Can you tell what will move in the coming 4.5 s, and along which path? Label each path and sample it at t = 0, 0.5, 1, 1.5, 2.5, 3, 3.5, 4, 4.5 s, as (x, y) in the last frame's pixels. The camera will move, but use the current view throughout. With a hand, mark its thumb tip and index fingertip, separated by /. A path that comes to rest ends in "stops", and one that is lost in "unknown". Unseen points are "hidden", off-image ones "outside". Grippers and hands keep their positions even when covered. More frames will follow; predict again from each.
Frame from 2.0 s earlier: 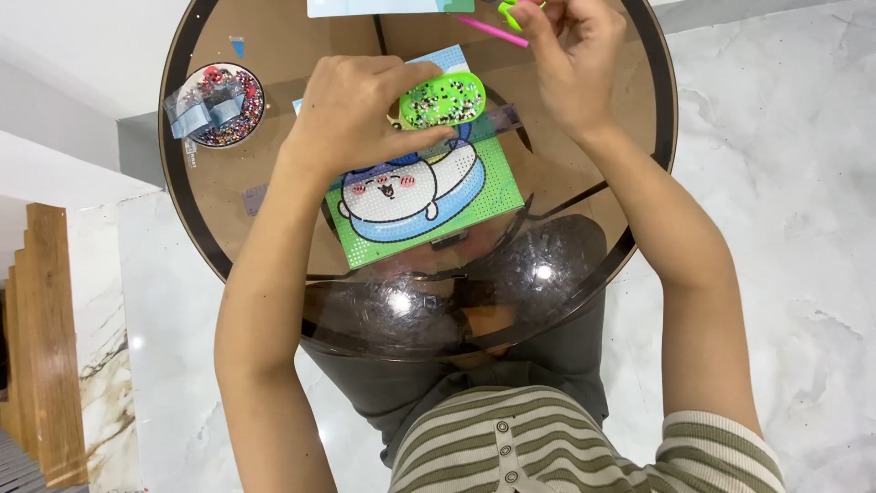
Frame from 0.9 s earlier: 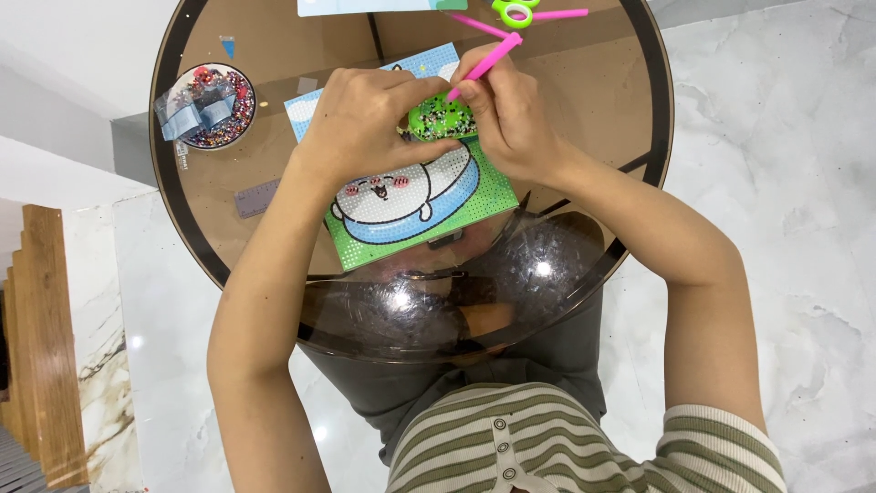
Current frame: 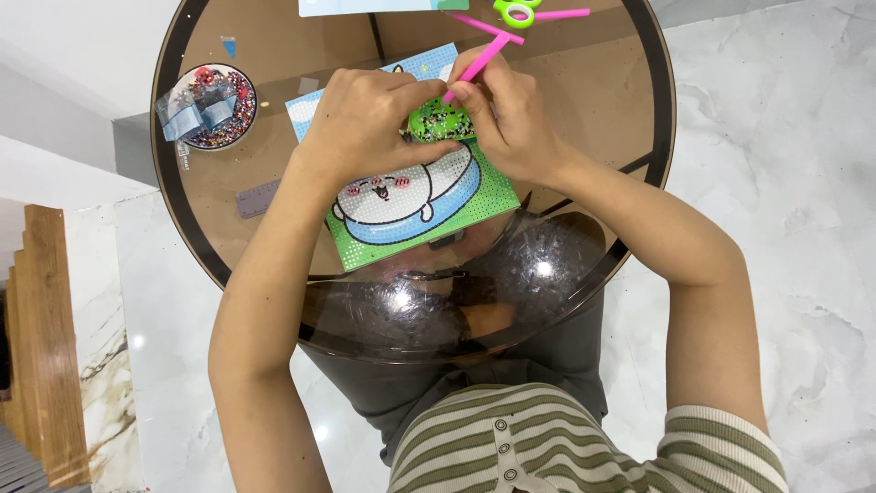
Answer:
green oval bead tray: (443, 118) (444, 118) (445, 118) (446, 113) (422, 80) (421, 78) (414, 65) (416, 75) (410, 74)
pink diamond painting pen: (476, 67) (481, 60) (483, 62) (506, 41) (517, 146) (512, 151) (520, 43) (477, 74) (433, 106)
left hand: (461, 142)/(439, 95) (460, 144)/(442, 92) (459, 143)/(441, 94) (455, 139)/(439, 87) (438, 107)/(415, 53) (438, 106)/(415, 51) (432, 94)/(405, 38) (433, 106)/(409, 47) (430, 109)/(403, 45)
right hand: (460, 84)/(449, 83) (463, 79)/(452, 81) (465, 80)/(452, 83) (484, 53)/(467, 64) (510, 169)/(504, 170) (506, 172)/(502, 174) (517, 51)/(511, 63) (430, 112)/(453, 84) (498, 137)/(508, 103)

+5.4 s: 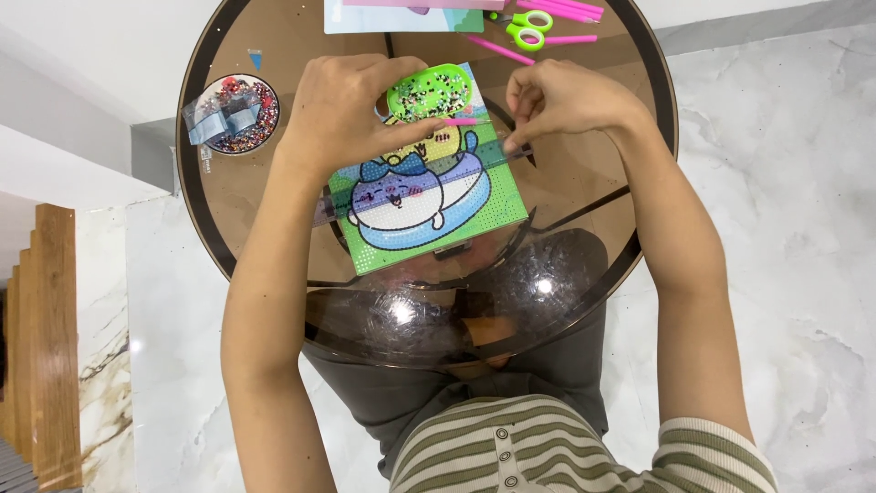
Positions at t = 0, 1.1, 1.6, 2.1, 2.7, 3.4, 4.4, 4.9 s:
green oval bead tray: (430, 93) (433, 95) (441, 102) (447, 113) (456, 115) (455, 116) (451, 118) (435, 93)
pink diamond painting pen: (449, 122) outside (510, 63) (502, 59) (488, 81) (487, 77) (496, 58) (552, 136)
left hand: (448, 127)/(423, 68) (447, 124)/(427, 69) (454, 130)/(436, 73) (464, 137)/(447, 84) (464, 135)/(462, 91) (465, 139)/(456, 94) (464, 141)/(454, 92) (449, 122)/(432, 69)
right hand: (506, 153)/(522, 122) outside/(527, 2) (481, 65)/(458, 54) (458, 85)/(451, 89) (448, 95)/(442, 99) (447, 91)/(442, 97) (455, 85)/(448, 96) (522, 161)/(513, 171)

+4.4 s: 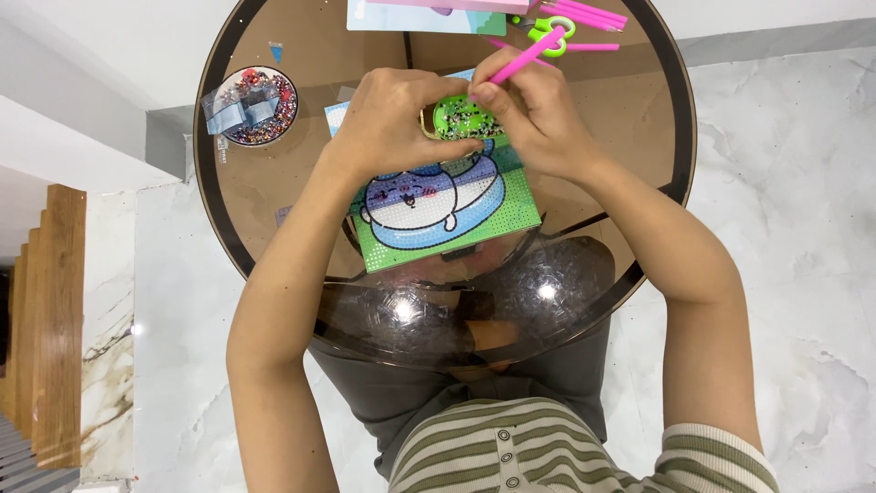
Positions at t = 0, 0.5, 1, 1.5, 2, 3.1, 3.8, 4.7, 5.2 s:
green oval bead tray: (471, 118) (456, 93) (451, 89) (449, 88) (447, 86) (458, 96) (455, 97) (462, 102) (477, 116)
pink diamond painting pen: (521, 60) (571, 141) (555, 171) (550, 179) (561, 156) (451, 141) (451, 140) (438, 129) (566, 45)
translucent purple ruler: (411, 185) (411, 185) (411, 185) (411, 185) (411, 185) (423, 184) (435, 198) (418, 193) (418, 193)
left hand: (482, 142)/(475, 92) (469, 121)/(454, 68) (461, 114)/(447, 67) (461, 113)/(448, 67) (460, 114)/(447, 64) (471, 127)/(455, 74) (466, 125)/(454, 72) (471, 129)/(459, 77) (485, 146)/(477, 91)
right hand: (478, 85)/(470, 96) (539, 164)/(530, 174) (536, 197)/(535, 209) (533, 200)/(533, 211) (537, 186)/(534, 199) (517, 165)/(535, 129) (528, 198)/(548, 143) (459, 132)/(458, 122) (550, 47)/(535, 44)

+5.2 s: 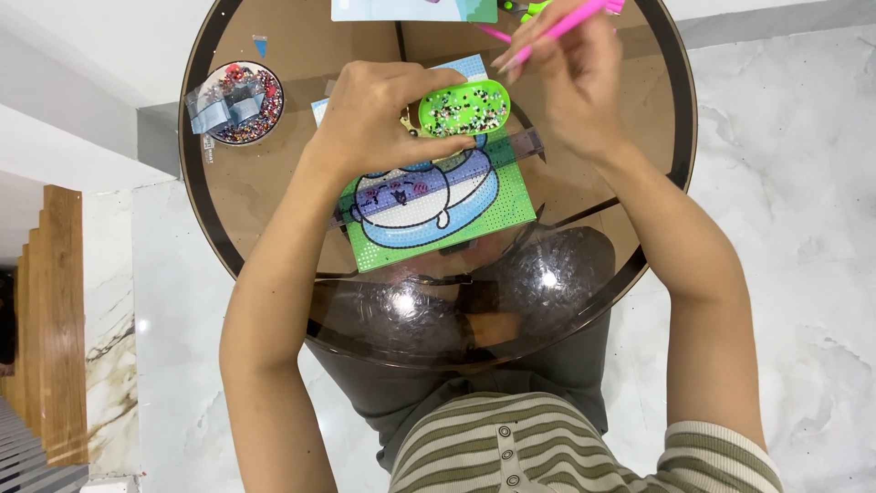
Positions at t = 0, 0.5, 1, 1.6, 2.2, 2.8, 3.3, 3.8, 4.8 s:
green oval bead tray: (464, 110) (468, 123) (469, 125) (469, 124) (470, 131) stops
pink diamond painting pen: (553, 33) (517, 85) (509, 89) (515, 82) (519, 60) (527, 48) (517, 62) stops
left hand: (473, 140)/(463, 83) (483, 151)/(467, 99) (483, 151)/(468, 98) (480, 152)/(468, 98) (484, 158)/(472, 105) stops
right hand: (536, 35)/(521, 32) (479, 104)/(471, 102) (475, 101)/(465, 105) (480, 98)/(472, 99) (481, 93)/(483, 91) (484, 78)/(490, 84) (481, 87)/(486, 89) (484, 89)/(486, 95) (489, 88)/(491, 100)

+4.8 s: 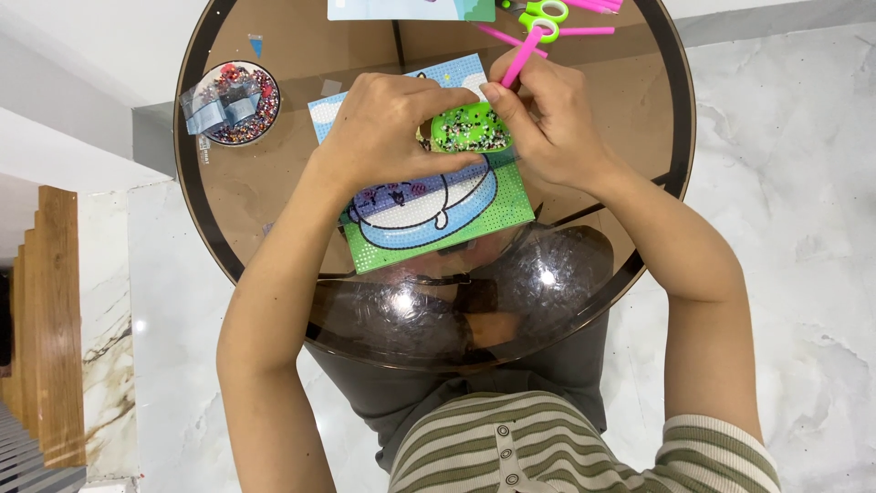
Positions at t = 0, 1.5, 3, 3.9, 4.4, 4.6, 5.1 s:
green oval bead tray: (472, 129) (472, 127) (473, 125) (471, 124) (470, 125) (472, 124) (444, 89)
pink diamond painting pen: (520, 59) (521, 57) (535, 45) (526, 60) (523, 62) (534, 50) (575, 103)
left hand: (482, 158)/(473, 99) (484, 158)/(473, 101) (483, 157)/(472, 96) (483, 156)/(472, 95) (482, 155)/(470, 97) (481, 155)/(472, 96) (457, 120)/(440, 62)
right hand: (488, 84)/(490, 96) (492, 83)/(494, 99) (499, 81)/(496, 91) (489, 90)/(491, 98) (489, 91)/(491, 99) (497, 84)/(496, 91) (537, 136)/(526, 143)

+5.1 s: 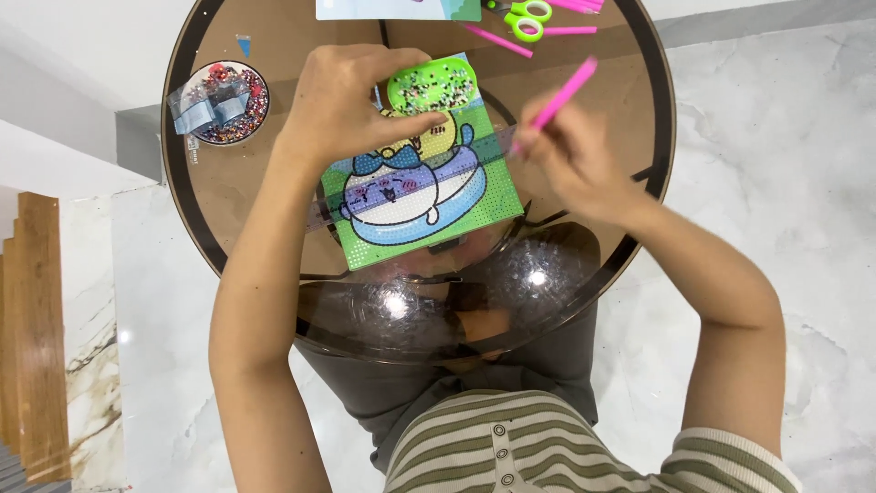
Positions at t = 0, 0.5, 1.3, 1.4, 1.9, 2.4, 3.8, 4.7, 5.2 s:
green oval bead tray: (433, 86) (408, 60) (406, 57) (405, 59) (398, 55) (422, 103) (397, 89) (429, 108) (447, 123)
pink diamond painting pen: (560, 99) (532, 152) (526, 159) (523, 161) (464, 51) hidden (416, 113) outside (519, 51)
translucent purple ruler: (402, 183) (402, 183) (402, 183) (402, 183) (402, 183) (402, 183) (395, 168) (389, 171) (389, 171)
left hand: (445, 117)/(428, 60) (423, 87)/(404, 35) (422, 87)/(399, 31) (422, 86)/(400, 34) (420, 85)/(397, 27) (431, 128)/(417, 79) (414, 117)/(391, 66) (440, 135)/(422, 80) (456, 150)/(442, 96)
right hand: (524, 131)/(514, 138) (517, 176)/(516, 187) (514, 182)/(513, 189) (512, 184)/(510, 192) (468, 76)/(476, 86) (442, 128)/(458, 99) (496, 145)/(511, 115) (506, 16)/(506, 18) (479, 76)/(481, 76)

